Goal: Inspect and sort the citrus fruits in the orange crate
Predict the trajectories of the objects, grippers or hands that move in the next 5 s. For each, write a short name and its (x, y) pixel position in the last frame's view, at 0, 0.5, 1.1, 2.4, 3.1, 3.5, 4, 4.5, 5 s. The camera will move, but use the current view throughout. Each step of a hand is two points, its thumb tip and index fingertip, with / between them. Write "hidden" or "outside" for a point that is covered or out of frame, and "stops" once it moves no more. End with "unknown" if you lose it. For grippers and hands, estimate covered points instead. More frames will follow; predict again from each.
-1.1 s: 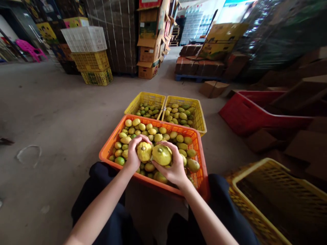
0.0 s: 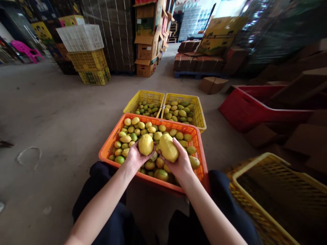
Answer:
small yellow lemon: (146, 144) (143, 142) (144, 144) (150, 138) (152, 135) (152, 138) (152, 136) (154, 140) (151, 143)
large yellow-green citron: (168, 148) (167, 150) (168, 151) (175, 140) (173, 142) (178, 145) (181, 145) (177, 146) (176, 146)
left hand: (141, 139)/(147, 136) (141, 140)/(146, 135) (140, 138)/(147, 136) (159, 146)/(149, 131) (151, 137)/(148, 127) (145, 131)/(153, 131) (148, 130)/(154, 130) (148, 133)/(155, 132) (147, 137)/(154, 135)
right hand: (171, 139)/(167, 139) (169, 139)/(167, 140) (169, 140)/(165, 141) (166, 147)/(175, 131) (176, 137)/(176, 136) (182, 136)/(177, 136) (183, 135)/(177, 136) (180, 135)/(177, 137) (180, 139)/(176, 137)

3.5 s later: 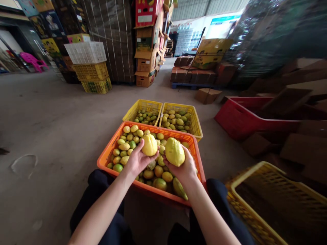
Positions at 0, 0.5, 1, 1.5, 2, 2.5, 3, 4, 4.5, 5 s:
small yellow lemon: (149, 145) (150, 143) (152, 147) (148, 150) (147, 148) (147, 147) (151, 143) (147, 138) (142, 138) (147, 143)
large yellow-green citron: (175, 152) (178, 152) (175, 153) (173, 153) (168, 153) (168, 152) (173, 147) (171, 143) (176, 147) (173, 154)
left hand: (143, 138)/(151, 138) (145, 137)/(152, 138) (146, 140)/(152, 139) (145, 144)/(152, 143) (143, 143)/(150, 143) (143, 142)/(151, 143) (157, 148)/(148, 137) (141, 138)/(145, 132) (140, 135)/(145, 133) (142, 140)/(149, 137)
right hand: (178, 143)/(173, 144) (179, 143)/(173, 144) (176, 143)/(173, 144) (176, 146)/(172, 144) (172, 146)/(167, 145) (170, 145)/(169, 146) (166, 150)/(175, 139) (177, 144)/(177, 138) (179, 141)/(172, 140) (174, 143)/(172, 144)

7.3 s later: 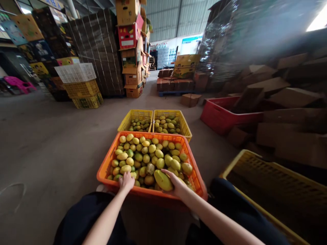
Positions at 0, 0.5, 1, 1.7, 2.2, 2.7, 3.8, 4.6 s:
large yellow-green citron: (163, 180) (161, 119) stops
pale yellow ridged lemon: hidden hidden hidden (170, 138) (172, 154) (169, 160) (167, 153) (157, 158)
left hand: (131, 177)/(131, 175) (131, 177)/(132, 176) (131, 178)/(133, 177) (131, 176)/(132, 178) (135, 179)/(136, 176) (152, 178)/(155, 167) (137, 150)/(141, 150) (132, 141)/(144, 149)
right hand: (161, 167)/(161, 168) (168, 140)/(167, 141) (157, 155)/(158, 153) (170, 135)/(165, 136) (170, 145)/(169, 147) (167, 150)/(167, 151) (168, 148)/(166, 149) (150, 165)/(156, 153)

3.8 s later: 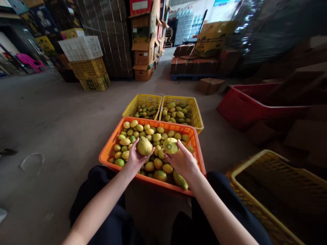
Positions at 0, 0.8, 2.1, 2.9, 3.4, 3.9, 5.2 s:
pale yellow ridged lemon: (171, 146) (158, 151) (160, 151) (163, 161) (164, 162) (163, 152) (154, 130)
bumpy green citron: (145, 146) (141, 146) (145, 147) (146, 155) (147, 155) (149, 146) (167, 146)
left hand: (139, 138)/(142, 139) (132, 130)/(144, 140) (140, 139)/(143, 140) (143, 139)/(148, 147) (144, 140)/(149, 146) (146, 139)/(151, 133) unknown
right hand: (173, 140)/(171, 141) (150, 158)/(159, 145) (160, 140)/(160, 145) (167, 155)/(157, 154) (171, 157)/(157, 153) (166, 140)/(161, 138) (159, 147)/(166, 136)

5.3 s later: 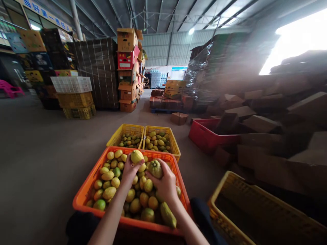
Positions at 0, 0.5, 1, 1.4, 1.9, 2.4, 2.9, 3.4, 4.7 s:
pale yellow ridged lemon: (137, 157) (145, 163) (139, 164) (136, 165) (128, 169) (127, 172) (128, 172) (127, 171) (131, 169)
bumpy green citron: (156, 169) (161, 166) (156, 173) (155, 170) (151, 178) (151, 178) (151, 181) (154, 180) (151, 173)
left hand: (146, 160)/(138, 153) (149, 171)/(147, 155) (136, 156)/(141, 160) (131, 159)/(136, 156) (125, 160)/(134, 161) (123, 163)/(130, 164) (123, 166)/(129, 164) (123, 166)/(130, 165) (126, 164)/(134, 162)
right hand: (148, 170)/(154, 160) (153, 167)/(159, 157) (154, 161)/(149, 169) (153, 162)/(153, 163) (151, 164)/(148, 169) (151, 168)/(150, 169) (152, 171)/(150, 172) (156, 173)/(153, 171) (152, 168)/(146, 166)

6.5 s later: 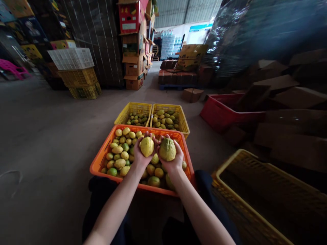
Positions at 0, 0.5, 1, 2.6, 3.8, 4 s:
pale yellow ridged lemon: (147, 146) (150, 158) (142, 145) hidden hidden hidden
bumpy green citron: (167, 149) (174, 150) (188, 148) hidden hidden hidden
smooth oval green citron: hidden hidden hidden hidden (173, 146) (180, 155)
left hand: (143, 137)/(146, 131) (149, 151)/(154, 148) (139, 141)/(147, 145) (118, 175)/(118, 171) (133, 171)/(132, 169) (138, 174)/(137, 172)
right hand: (171, 140)/(167, 133) (178, 142)/(175, 135) (192, 141)/(190, 135) (156, 156)/(159, 152) (172, 141)/(168, 135) (179, 144)/(176, 141)

